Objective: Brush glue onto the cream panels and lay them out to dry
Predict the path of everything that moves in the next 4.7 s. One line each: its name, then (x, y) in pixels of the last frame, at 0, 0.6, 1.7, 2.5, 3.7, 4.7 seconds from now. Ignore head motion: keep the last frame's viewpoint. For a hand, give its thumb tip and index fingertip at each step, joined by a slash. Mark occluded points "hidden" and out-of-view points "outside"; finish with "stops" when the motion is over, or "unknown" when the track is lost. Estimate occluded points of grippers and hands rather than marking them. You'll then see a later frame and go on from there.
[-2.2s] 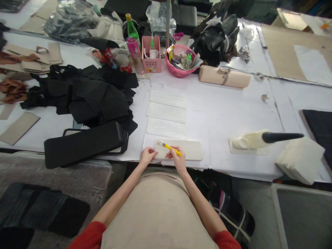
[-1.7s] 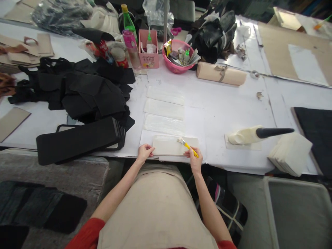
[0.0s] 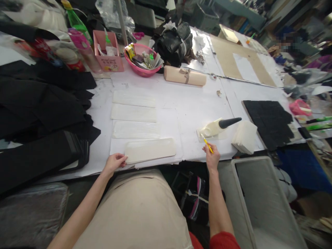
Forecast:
yellow-handled glue brush: (207, 144) (144, 159) (166, 156) (142, 152) (176, 151) (167, 148)
right hand: (206, 145)/(206, 143) (145, 159)/(146, 159) (168, 158)/(168, 157) (145, 152)/(145, 152) (177, 150)/(177, 151) (170, 149)/(169, 149)

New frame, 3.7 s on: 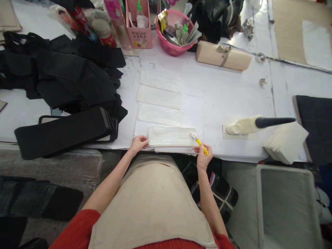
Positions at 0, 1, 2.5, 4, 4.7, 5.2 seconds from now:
yellow-handled glue brush: (200, 144) (190, 139) (208, 147) (210, 150) (208, 148) (213, 146)
cream rectangular panel: (172, 136) (172, 136) (173, 136) (181, 130) (171, 60) (164, 64)
left hand: (151, 141)/(148, 141) (152, 141)/(149, 141) (152, 142)/(148, 141) (160, 129)/(157, 129) (153, 56)/(149, 57) (145, 63)/(144, 61)
right hand: (201, 144)/(201, 144) (193, 141)/(192, 141) (204, 150)/(202, 148) (208, 152)/(207, 151) (205, 149)/(207, 149) unknown

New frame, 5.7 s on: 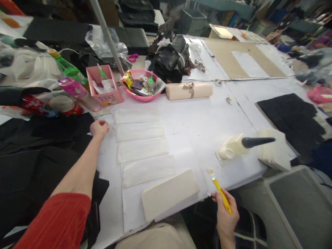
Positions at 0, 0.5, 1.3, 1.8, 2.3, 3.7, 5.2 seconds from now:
yellow-handled glue brush: (220, 192) (245, 170) (246, 175) (197, 201) (178, 202) (180, 196) (162, 229)
cream rectangular panel: (171, 194) (165, 193) (164, 190) (167, 187) stops
left hand: (107, 123)/(107, 123) (146, 204)/(138, 206) (146, 208)/(139, 212) (146, 210)/(142, 214) (144, 210)/(142, 213) (144, 214)/(143, 213) (145, 216)/(142, 215)
right hand: (217, 192)/(221, 188) (246, 170)/(244, 168) (247, 177)/(242, 172) (201, 205)/(197, 196) (182, 203)/(180, 195) (181, 199)/(181, 191) (162, 231)/(163, 225)

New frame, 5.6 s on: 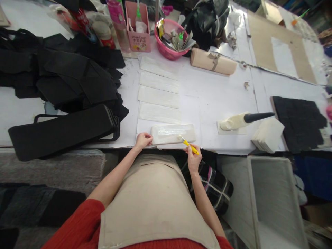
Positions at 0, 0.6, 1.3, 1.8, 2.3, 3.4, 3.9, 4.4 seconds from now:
yellow-handled glue brush: (189, 145) (202, 145) (192, 142) (170, 139) (191, 139) (206, 146) (202, 147) (168, 134)
right hand: (188, 146)/(188, 144) (203, 144)/(198, 143) (193, 142)/(192, 141) (171, 140)/(169, 138) (194, 141)/(191, 139) (206, 149)/(203, 146) (202, 149)/(199, 146) (168, 137)/(167, 135)

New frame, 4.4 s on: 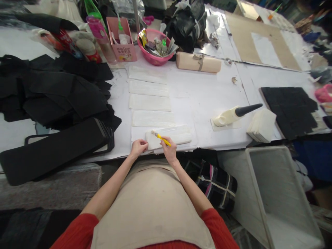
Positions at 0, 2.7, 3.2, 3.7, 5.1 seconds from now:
yellow-handled glue brush: (162, 138) hidden (225, 126) (229, 124) (180, 138)
cream rectangular panel: (169, 136) (187, 78) stops
cream rectangular panel: hidden (177, 132) (177, 132) (165, 141) (168, 138)
left hand: (149, 145)/(147, 144) (172, 75)/(172, 75) (172, 78)/(171, 78) (150, 131)/(144, 135) (149, 142)/(147, 143)

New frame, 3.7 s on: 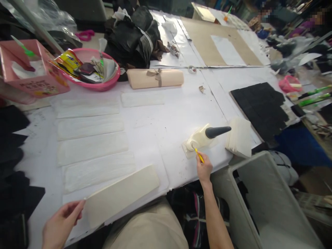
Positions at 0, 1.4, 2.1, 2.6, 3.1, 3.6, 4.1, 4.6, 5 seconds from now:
yellow-handled glue brush: (199, 154) (133, 200) (102, 210) (104, 209) (136, 199) (144, 205) (100, 235) (91, 230) (99, 227)
cream rectangular panel: (122, 194) (130, 185) (131, 184) (129, 184) (130, 183) stops
left hand: (86, 200)/(82, 204) (87, 217)/(86, 217) (87, 217)/(84, 218) (85, 219)/(83, 219) (88, 216)/(87, 215) stops
right hand: (198, 155)/(197, 152) (132, 205)/(136, 196) (101, 214)/(107, 205) (102, 213)/(108, 204) (134, 205)/(139, 196) (141, 210)/(147, 201) (98, 241)/(102, 232) (89, 235)/(94, 224) (95, 231)/(100, 222)

